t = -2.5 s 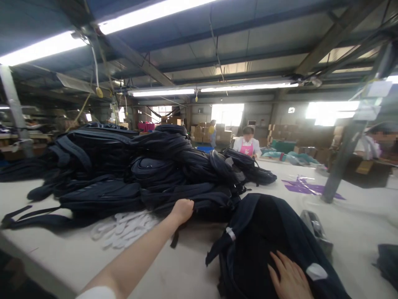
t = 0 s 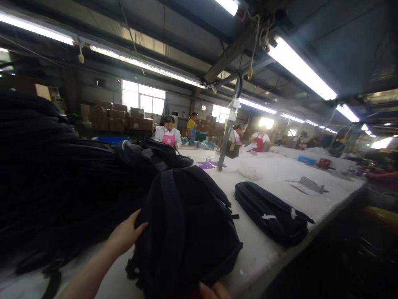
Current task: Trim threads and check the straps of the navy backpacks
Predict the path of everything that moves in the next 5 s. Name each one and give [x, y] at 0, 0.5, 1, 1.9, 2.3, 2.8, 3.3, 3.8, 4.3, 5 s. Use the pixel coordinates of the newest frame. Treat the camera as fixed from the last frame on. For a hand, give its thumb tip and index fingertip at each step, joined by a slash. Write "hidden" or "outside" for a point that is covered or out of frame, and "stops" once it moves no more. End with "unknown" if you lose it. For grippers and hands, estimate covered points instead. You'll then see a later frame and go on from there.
navy backpack with black back panel: [187, 228] [197, 229] [194, 231] [185, 243] [174, 254] [186, 232] [200, 236] [204, 226] [203, 233] [204, 236]
left hand: [146, 224]/[140, 214] [166, 271]/[161, 245] outside outside outside [113, 282]/[107, 298] [149, 240]/[148, 255] [160, 229]/[150, 244] [166, 245]/[155, 260] [172, 267]/[159, 274]

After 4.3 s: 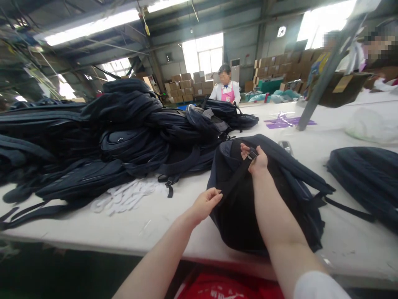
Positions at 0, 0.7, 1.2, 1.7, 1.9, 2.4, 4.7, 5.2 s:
navy backpack with black back panel: [264, 195] [265, 198] [255, 186] [255, 197] [253, 203] [252, 199] [244, 181] [250, 190]
left hand: [223, 194]/[215, 201] [230, 210]/[220, 210] [225, 210]/[222, 206] [217, 211]/[219, 199] [227, 223]/[227, 243] [237, 201]/[246, 206] [158, 192]/[157, 196] unknown
right hand: [259, 146]/[248, 147] [256, 149]/[246, 149] [255, 200]/[227, 202] [265, 218]/[241, 218] [274, 219]/[248, 216] [261, 233]/[252, 233] [221, 202]/[214, 206] [224, 200]/[211, 203]

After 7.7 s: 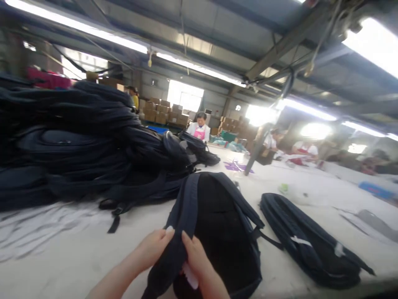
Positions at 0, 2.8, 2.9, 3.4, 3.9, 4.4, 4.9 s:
navy backpack with black back panel: [215, 233] [214, 230] [219, 231] [219, 231] [218, 228] [218, 221] [220, 220]
white wrapping strip: [185, 266] [170, 235] [167, 230] [165, 237] [167, 238] [167, 235] [166, 230]
right hand: [185, 231]/[176, 237] [168, 236]/[167, 236] [167, 231]/[165, 234] [162, 236]/[164, 238] [161, 232]/[167, 234] [162, 229]/[165, 227] [164, 229]/[167, 235]

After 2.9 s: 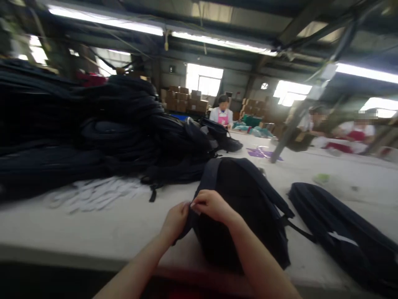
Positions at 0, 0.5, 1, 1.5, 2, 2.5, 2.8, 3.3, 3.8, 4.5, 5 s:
navy backpack with black back panel: [241, 212] [241, 211] [241, 209] [240, 203] [242, 202] [242, 203] [244, 209] [243, 213] [243, 215] [239, 204] [229, 207]
white wrapping strip: [193, 206] [188, 213] [189, 213] [189, 210] [189, 206] [193, 211] [193, 212] [191, 211] [192, 216] hidden hidden
left hand: [186, 204]/[190, 210] [187, 203]/[186, 214] [189, 210]/[188, 218] [188, 208]/[190, 214] [189, 208]/[195, 212] [192, 216]/[196, 216] [192, 215]/[196, 215] [192, 213]/[195, 217] [192, 210]/[193, 219] [206, 233]/[200, 209] unknown
right hand: [193, 206]/[192, 209] [188, 210]/[190, 212] [188, 207]/[192, 209] [189, 204]/[190, 203] [190, 205]/[192, 210] [191, 201]/[195, 208] [195, 198]/[197, 204] [194, 214]/[194, 207] [195, 220]/[193, 209] [224, 227]/[224, 217] unknown

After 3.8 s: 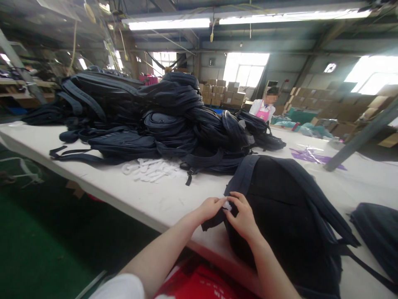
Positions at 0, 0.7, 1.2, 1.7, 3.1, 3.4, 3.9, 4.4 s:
navy backpack with black back panel: [283, 220] [281, 208] [266, 208] [256, 208] [234, 201] [240, 191] [246, 190] [246, 191]
white wrapping strip: [227, 205] hidden hidden [207, 167] stops
left hand: [225, 200]/[224, 208] [239, 225]/[234, 201] unknown
right hand: [228, 209]/[226, 199] [258, 226]/[259, 216] unknown

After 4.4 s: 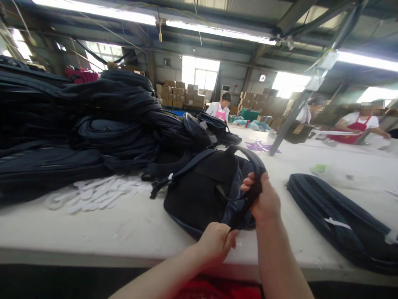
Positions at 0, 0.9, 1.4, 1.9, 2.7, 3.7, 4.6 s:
left hand: [236, 232]/[234, 252] [233, 209]/[216, 219] [223, 203]/[214, 207] [222, 196]/[226, 215] [220, 197]/[229, 204] [221, 197]/[230, 204] [218, 198]/[227, 209]
right hand: [265, 173]/[252, 176] [282, 151]/[268, 157] [265, 180]/[249, 185] [241, 226]/[235, 224] [255, 235]/[248, 234] [229, 223]/[220, 233] [228, 232]/[226, 226]

